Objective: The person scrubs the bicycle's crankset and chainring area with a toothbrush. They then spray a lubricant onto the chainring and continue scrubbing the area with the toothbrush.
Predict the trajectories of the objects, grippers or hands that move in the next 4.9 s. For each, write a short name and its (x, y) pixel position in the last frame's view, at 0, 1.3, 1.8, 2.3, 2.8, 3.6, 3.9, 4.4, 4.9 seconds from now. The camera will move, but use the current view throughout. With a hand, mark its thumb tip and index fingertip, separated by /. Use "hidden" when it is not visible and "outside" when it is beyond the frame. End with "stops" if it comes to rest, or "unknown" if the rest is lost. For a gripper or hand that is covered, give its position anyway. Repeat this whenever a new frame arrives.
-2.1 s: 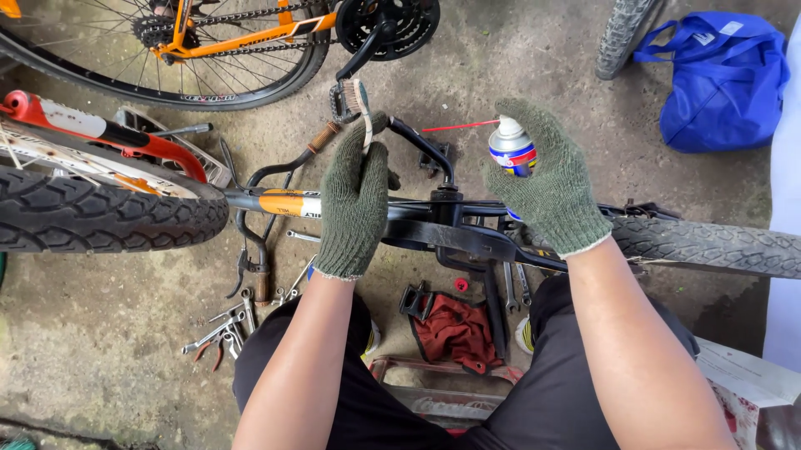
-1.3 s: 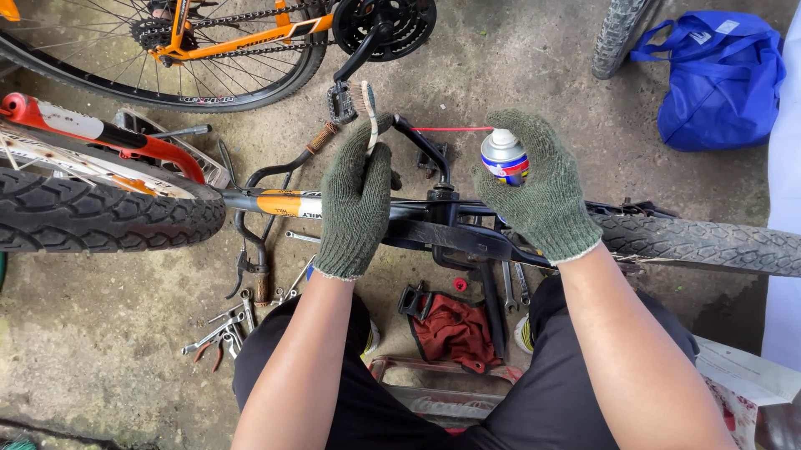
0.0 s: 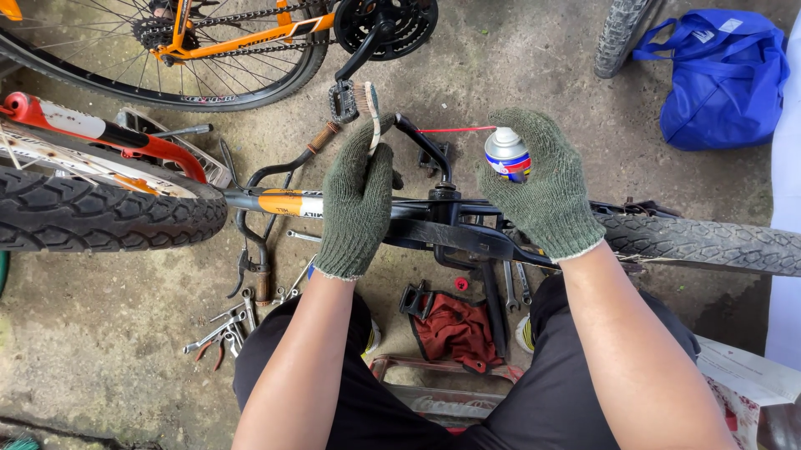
blue and yellow lubricant spray can: (509, 160) (511, 162) (514, 169) (518, 162) (514, 148) (530, 158) (536, 156) stops
white and teal toothbrush: (376, 132) (375, 133) (374, 132) (375, 133) (365, 153) (376, 149) (378, 148) stops
left hand: (386, 144)/(390, 121) (386, 145)/(386, 118) (384, 145)/(385, 116) (385, 145)/(387, 117) (379, 141)/(382, 113) (395, 128)/(385, 109) (395, 124)/(389, 106) (404, 125)/(396, 109) (395, 138)/(405, 108)
right hand: (472, 182)/(507, 117) (479, 203)/(513, 118) (495, 181)/(509, 132) (478, 178)/(518, 120) (468, 153)/(519, 94) (481, 179)/(535, 105) (484, 158)/(534, 104) (505, 160)/(529, 113) (492, 155)/(535, 100)

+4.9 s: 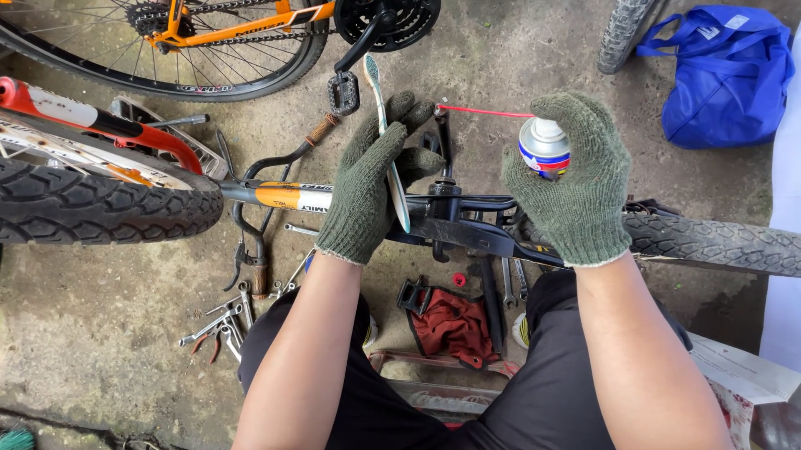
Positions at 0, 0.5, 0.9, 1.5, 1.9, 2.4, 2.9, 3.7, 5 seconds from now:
blue and yellow lubricant spray can: (544, 153) (546, 155) (545, 156) (621, 208) (561, 331) (461, 302) (448, 271) (452, 288) (446, 276)
white and teal toothbrush: (387, 143) (388, 144) (387, 144) (386, 146) (380, 168) (380, 161) (404, 191) (432, 254) (524, 132)
left hand: (398, 135)/(409, 103) (399, 135)/(411, 103) (399, 134)/(411, 101) (399, 142)/(410, 105) (387, 152)/(395, 113) (399, 153)/(405, 114) (432, 185)/(441, 157) (460, 265)/(479, 220) (416, 154)/(409, 115)
right hand: (497, 153)/(544, 96) (499, 169)/(552, 95) (498, 174)/(553, 99) (607, 193)/(717, 146) (554, 329)/(597, 289) (454, 305)/(452, 278) (443, 280)/(444, 253) (458, 318)/(461, 286) (536, 180)/(535, 136)

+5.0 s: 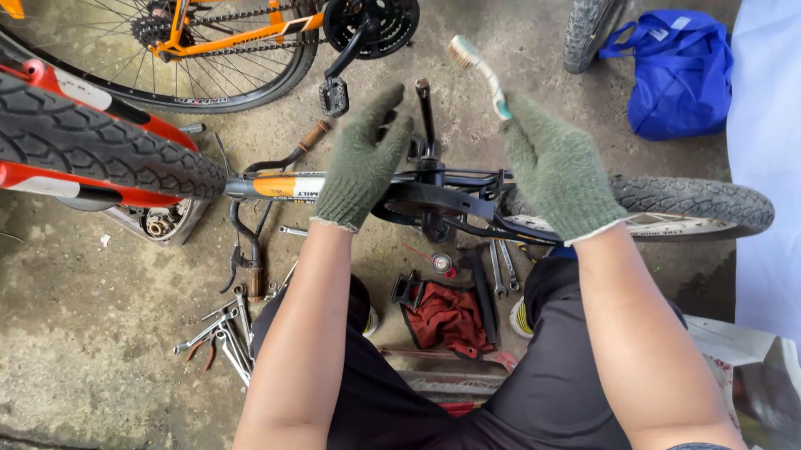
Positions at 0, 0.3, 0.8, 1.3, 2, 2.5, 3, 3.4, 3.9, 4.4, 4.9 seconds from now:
white and teal toothbrush: (497, 95) (473, 98) (485, 105) (486, 108) (488, 106) (500, 111) (483, 109) (466, 124) (461, 136) (453, 122) (444, 131)
black bicycle with red fork: (400, 190) (409, 181) (412, 178) (410, 175) (409, 171) (407, 171) (410, 173) (409, 171) (413, 169) (412, 171) (405, 175)
left hand: (408, 121)/(401, 91) (427, 98)/(426, 71) (438, 102)/(441, 82) (438, 97)/(444, 83) (444, 96)/(448, 85) (440, 104)/(444, 86) (412, 84)/(422, 44) (432, 92)/(443, 64) (440, 85)/(445, 58) (433, 84)/(430, 66) (382, 92)/(387, 80)
right hand: (510, 136)/(506, 97) (487, 122)/(482, 86) (498, 134)/(489, 96) (494, 133)/(488, 102) (498, 127)/(495, 95) (510, 132)/(506, 102) (488, 138)/(483, 120) (478, 143)/(467, 133) (473, 149)/(460, 137) (465, 137)/(455, 127) (451, 143)/(449, 129)

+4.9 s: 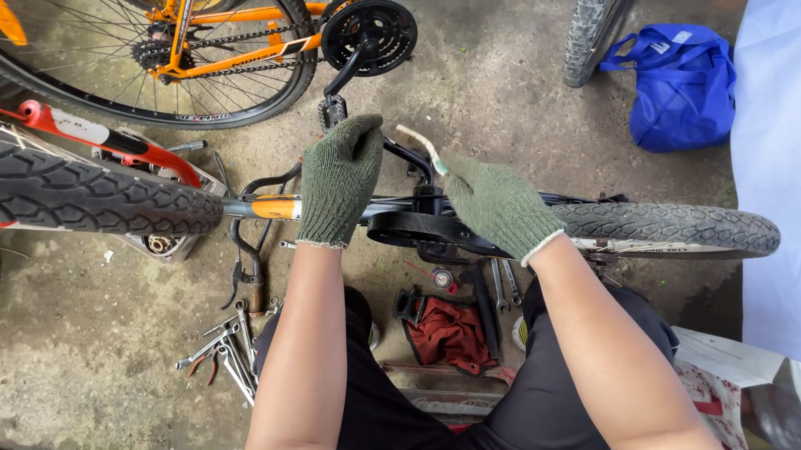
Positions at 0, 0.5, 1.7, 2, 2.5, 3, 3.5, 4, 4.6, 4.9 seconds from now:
white and teal toothbrush: (439, 165) (434, 176) (522, 200) (534, 269) (492, 281) (490, 268) (476, 270) (478, 270) (492, 265) (484, 283)
black bicycle with red fork: (400, 210) (392, 210) (394, 230) (407, 223) (403, 226) (398, 228) (391, 229) (394, 232) (391, 225) (407, 233)
black bicycle crankset: (409, 156) (401, 156) (395, 170) (415, 157) (408, 160) (403, 160) (393, 168) (398, 167) (396, 160) (414, 166)
left hand: (377, 129)/(382, 116) (367, 133)/(368, 116) (374, 227)/(367, 201) (450, 300)/(446, 277) (466, 276)/(454, 257) (457, 270)/(450, 254) (456, 264)/(455, 252) (462, 269)/(458, 256) (453, 268)/(450, 252) (445, 264)/(447, 252)
right hand: (446, 178)/(445, 161) (447, 189)/(443, 170) (535, 239)/(535, 201) (537, 294)/(537, 267) (509, 292)/(502, 269) (511, 280)/(502, 261) (494, 289)/(497, 271) (493, 288)/(498, 273) (504, 289)/(511, 272) (494, 308)/(495, 301)

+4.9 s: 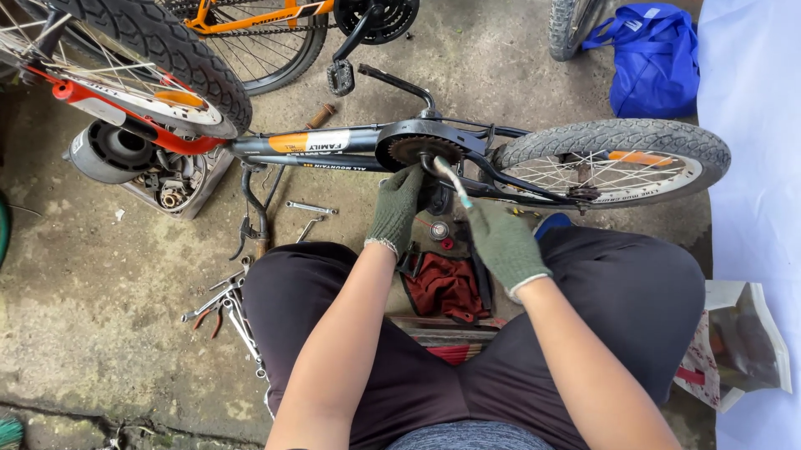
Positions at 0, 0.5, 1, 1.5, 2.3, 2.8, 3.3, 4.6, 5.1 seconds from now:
white and teal toothbrush: (463, 195) (460, 210) (481, 211) (464, 213) (458, 221) (482, 209) (497, 204) (509, 196) (498, 194)
left hand: (428, 172)/(430, 170) (431, 169)/(426, 166) (430, 167)/(425, 164) (425, 165)/(424, 163) (435, 163)/(429, 160) (448, 163)/(442, 169) (440, 154)/(445, 157) (435, 153)/(440, 155) (427, 156)/(432, 160)
right hand: (472, 214)/(474, 216) (458, 227)/(462, 236) (477, 228)/(478, 226) (454, 228)/(447, 239) (456, 232)/(448, 246) (476, 225)/(483, 216) (490, 220)/(487, 216) (505, 205)/(508, 200) (495, 213)/(496, 211)

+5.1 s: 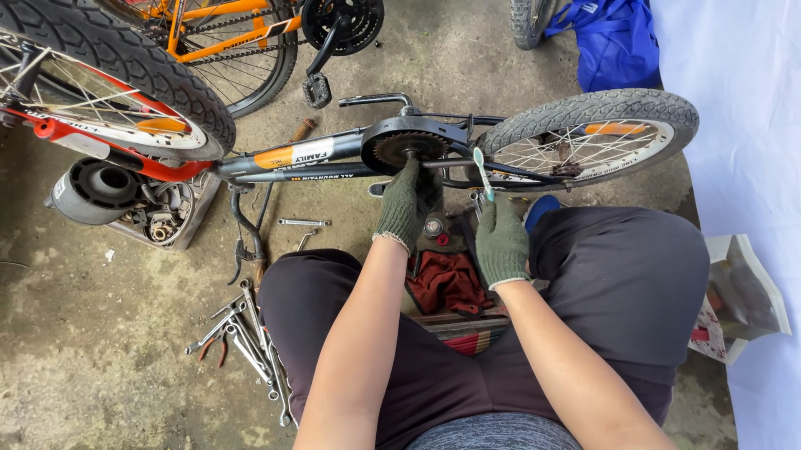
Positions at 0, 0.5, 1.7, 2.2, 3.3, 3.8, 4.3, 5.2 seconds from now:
white and teal toothbrush: (487, 189) (462, 198) (445, 204) (471, 198) (455, 192) (455, 200) (448, 202) (449, 202)
left hand: (414, 161)/(419, 164) (414, 161)/(418, 164) (421, 164)/(416, 166) (421, 167)/(416, 164) (413, 188)/(416, 161) stops
right hand: (486, 208)/(487, 206) (458, 214)/(460, 209) (439, 224)/(436, 221) (462, 215)/(459, 207) (458, 222)/(454, 185) (454, 223)/(453, 187) (449, 221)/(448, 186) (442, 220)/(445, 195)

